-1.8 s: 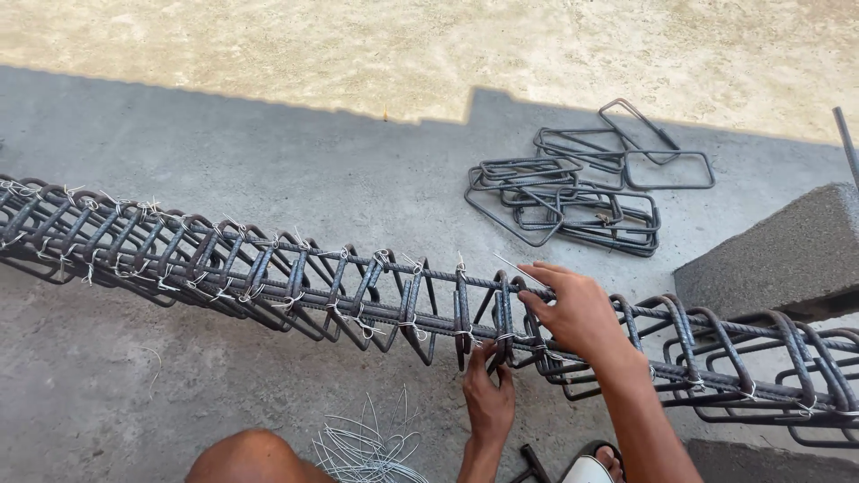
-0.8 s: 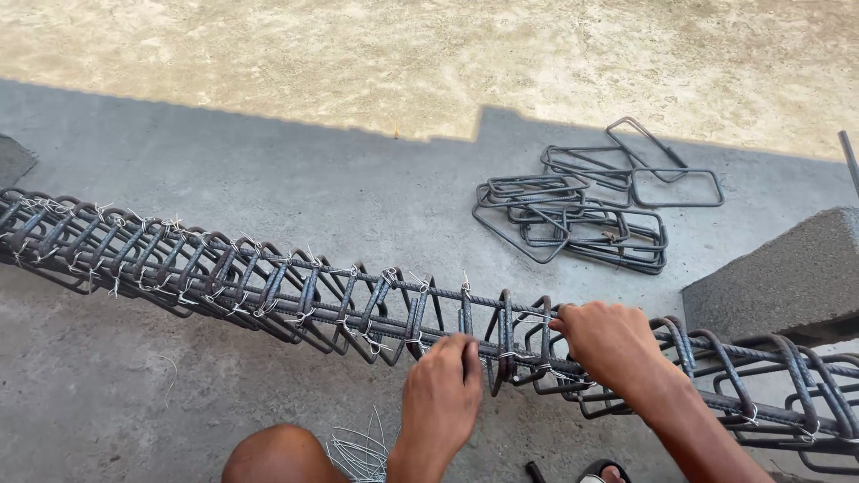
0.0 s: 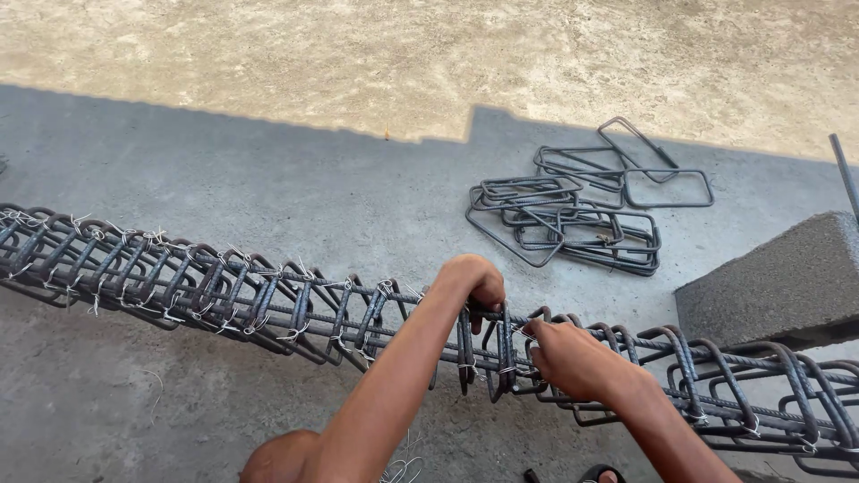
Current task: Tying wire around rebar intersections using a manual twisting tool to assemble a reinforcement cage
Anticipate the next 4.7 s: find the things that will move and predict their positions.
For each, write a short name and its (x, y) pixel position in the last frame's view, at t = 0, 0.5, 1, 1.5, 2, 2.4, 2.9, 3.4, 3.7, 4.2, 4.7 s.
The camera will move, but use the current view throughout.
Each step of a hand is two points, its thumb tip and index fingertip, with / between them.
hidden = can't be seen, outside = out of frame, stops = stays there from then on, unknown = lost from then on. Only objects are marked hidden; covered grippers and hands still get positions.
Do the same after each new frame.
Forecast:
thin silver tie wire: (517, 329) (527, 342) (521, 331) (515, 320) (509, 310) (511, 309) (499, 308) stops
left hand: (492, 307)/(481, 325) (479, 305)/(478, 322) (487, 294)/(486, 292) (497, 308)/(504, 297) (501, 293)/(496, 300) (504, 286)/(503, 296) (495, 313)/(499, 297) (514, 303)/(499, 276) (510, 311)/(498, 277) (500, 310)/(492, 286) (491, 306)/(480, 319)
right hand: (539, 350)/(542, 344) (537, 349)/(550, 348) (553, 330)/(546, 323) (531, 295)/(537, 299) (525, 311)/(526, 301) (521, 317)/(520, 305) (504, 319)/(502, 309) (506, 323)/(494, 299) (500, 319)/(491, 298) (503, 324)/(502, 313) (496, 323)/(508, 311)

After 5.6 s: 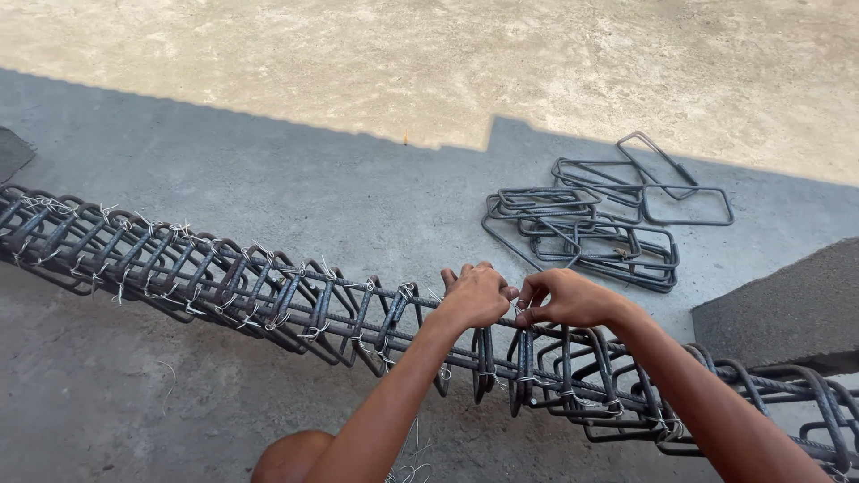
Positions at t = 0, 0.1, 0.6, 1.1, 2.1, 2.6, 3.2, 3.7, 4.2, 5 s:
T-handle wire twisting tool: hidden hidden hidden hidden outside outside (723, 412) (655, 361) (591, 337) (530, 303)
thin silver tie wire: (519, 306) (517, 307) (516, 310) (521, 307) hidden hidden (520, 315) (518, 310) (517, 314) (506, 318)
left hand: (500, 293)/(502, 306) (501, 295)/(503, 305) (505, 294)/(496, 297) (511, 292)/(503, 290) (515, 306)/(481, 308) (514, 302)/(495, 310) (519, 288)/(499, 314) (515, 281)/(493, 309) (516, 278)/(492, 312) (528, 275)/(495, 310)
right hand: (518, 324)/(527, 312) (516, 326)/(524, 314) (512, 322)/(526, 323) (511, 325)/(522, 330) outside outside (818, 435)/(834, 395) (760, 422)/(723, 402) (729, 369)/(678, 372) (645, 324)/(589, 317)

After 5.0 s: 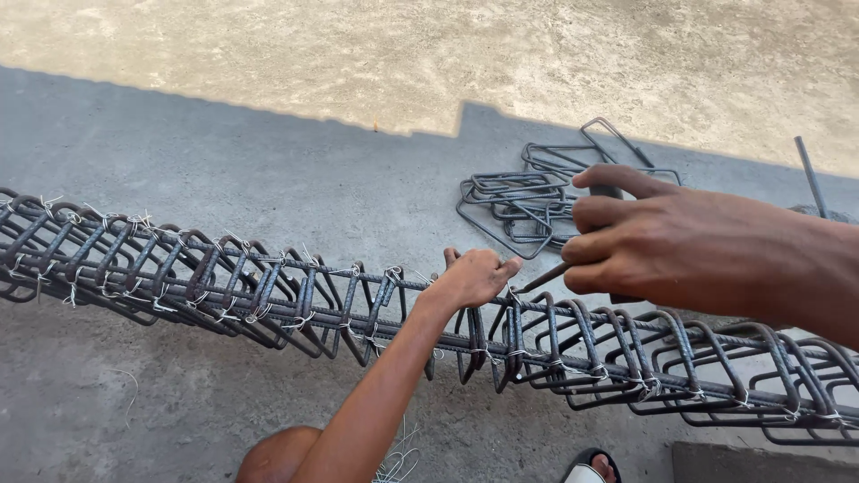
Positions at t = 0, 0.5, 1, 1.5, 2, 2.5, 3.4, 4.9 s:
T-handle wire twisting tool: (557, 272) (523, 250) (576, 239) (590, 270) (605, 317) (574, 314) (474, 289) (615, 204)
left hand: (521, 256)/(488, 292) (506, 266)/(488, 287) (509, 270)/(489, 294) (513, 264)/(497, 289) (563, 326)/(576, 290) (583, 316)/(565, 328) (571, 266)/(493, 247) (577, 240)/(573, 271)
right hand: (642, 292)/(594, 288) (560, 233)/(499, 218) (608, 198)/(618, 177) (625, 271)/(648, 237) (625, 314)/(628, 320) (642, 436)/(602, 320) (490, 322)/(509, 246) (658, 147)/(650, 122)

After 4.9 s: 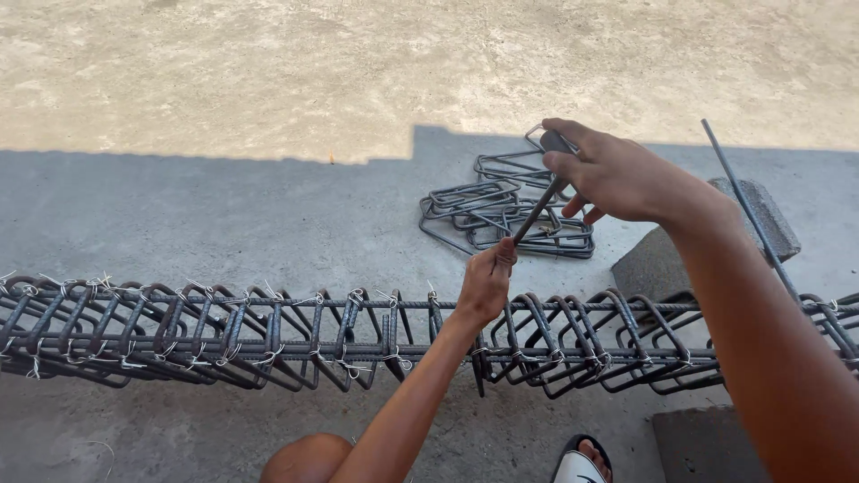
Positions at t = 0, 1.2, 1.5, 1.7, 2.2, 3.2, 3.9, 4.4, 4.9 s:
T-handle wire twisting tool: (540, 205) (565, 274) (574, 293) (564, 270) (508, 241) (530, 258) (582, 276) (693, 395) (501, 476)
left hand: (514, 243)/(518, 272) (461, 291)/(459, 291) (462, 287)/(459, 292) (456, 284)/(457, 287) (454, 289)/(452, 289) (455, 294)/(455, 299) (445, 304)/(451, 304) (472, 310)/(455, 302) (455, 310)/(442, 312)
right hand: (560, 150)/(555, 128) (622, 232)/(655, 232) (641, 259)/(656, 269) (628, 220)/(625, 239) (538, 176)/(549, 173) (570, 226)/(580, 238) (602, 226)/(622, 246) (648, 379)/(671, 419) (495, 468)/(503, 480)

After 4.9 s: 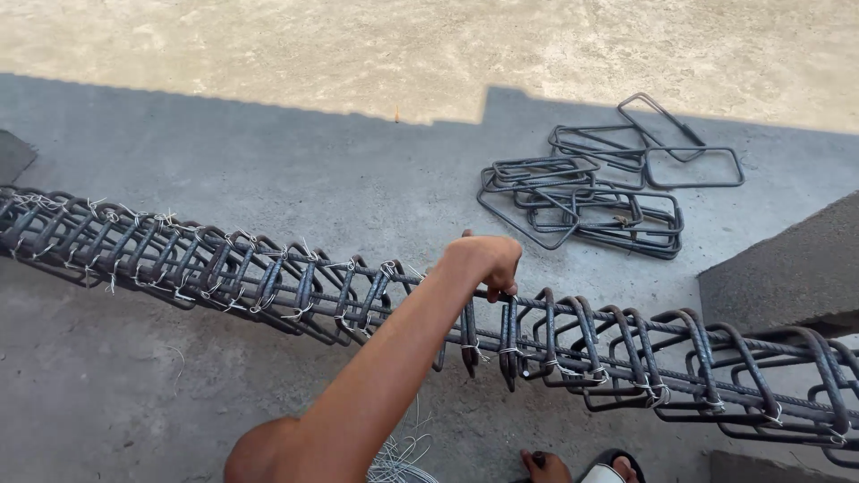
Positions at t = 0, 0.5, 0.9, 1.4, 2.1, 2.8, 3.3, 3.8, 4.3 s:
T-handle wire twisting tool: (534, 467) (500, 459) stops
thin silver tie wire: hidden hidden hidden hidden (416, 410) (484, 416) (508, 412) (544, 428) (550, 343)
left hand: (511, 292)/(497, 292) (497, 302)/(505, 299) (431, 366)/(431, 358) (394, 378)/(381, 374) (434, 421)/(408, 423) (459, 452)/(471, 475) (490, 464)/outside (454, 406)/(446, 400) (545, 335)/(571, 316)
right hand: (530, 454)/(537, 467) (457, 451)/(450, 440) (431, 438)/(423, 426) (447, 444)/(441, 442) (453, 427)/(450, 425) (481, 416)/(479, 409) (507, 414)/(504, 407) (560, 455)/(537, 468) (544, 370)/(536, 391)

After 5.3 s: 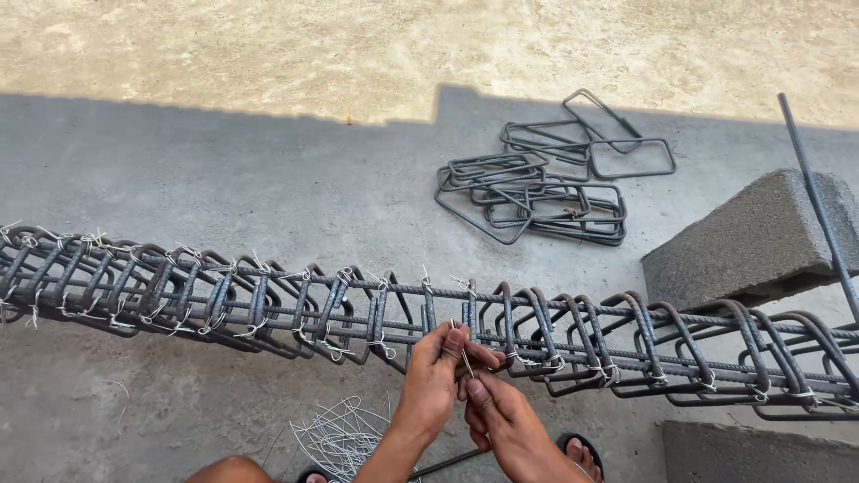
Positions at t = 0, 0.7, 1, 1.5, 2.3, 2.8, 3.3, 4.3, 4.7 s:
thin silver tie wire: (464, 357) (471, 361) (474, 359) (474, 360) (535, 340) (525, 328) (526, 320) (512, 302) (507, 305)
left hand: (458, 328)/(474, 349) (448, 317)/(467, 331) (453, 322)/(474, 340) (460, 319)/(473, 334) (478, 277)/(469, 281) (493, 297)/(473, 295) (491, 288)/(480, 280) (501, 281)/(500, 291) (502, 277)/(500, 288)
right hand: (472, 383)/(460, 400) (484, 388)/(469, 403) (492, 386)/(476, 406) (484, 391)/(478, 404) (547, 352)/(551, 370) (540, 348)/(538, 357) (559, 324)/(550, 321) (524, 324)/(519, 313) (520, 320)/(511, 311)

